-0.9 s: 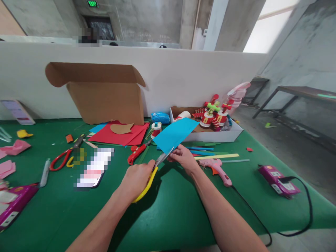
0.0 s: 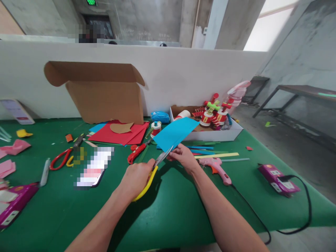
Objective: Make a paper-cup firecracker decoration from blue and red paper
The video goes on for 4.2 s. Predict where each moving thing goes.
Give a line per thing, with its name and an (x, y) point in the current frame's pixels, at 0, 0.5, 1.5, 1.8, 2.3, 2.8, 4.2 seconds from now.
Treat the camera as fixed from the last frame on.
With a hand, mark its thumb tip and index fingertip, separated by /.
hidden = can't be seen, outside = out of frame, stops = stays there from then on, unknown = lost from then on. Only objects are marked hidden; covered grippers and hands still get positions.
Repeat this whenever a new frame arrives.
right hand: (168, 154)/(170, 149) (174, 146)/(177, 148) (171, 149)/(171, 149) (171, 148)/(171, 150) (171, 148)/(172, 150) (174, 146)/(175, 146) (173, 146)/(175, 146)

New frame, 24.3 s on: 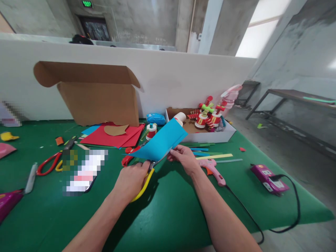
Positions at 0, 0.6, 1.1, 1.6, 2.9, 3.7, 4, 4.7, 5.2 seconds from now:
right hand: (168, 150)/(169, 152) (169, 149)/(170, 151) (172, 146)/(174, 150) (169, 149)/(169, 152) (168, 150)/(170, 153) (168, 150)/(169, 153) (168, 150)/(169, 152) (174, 145)/(176, 149) (172, 147)/(174, 151)

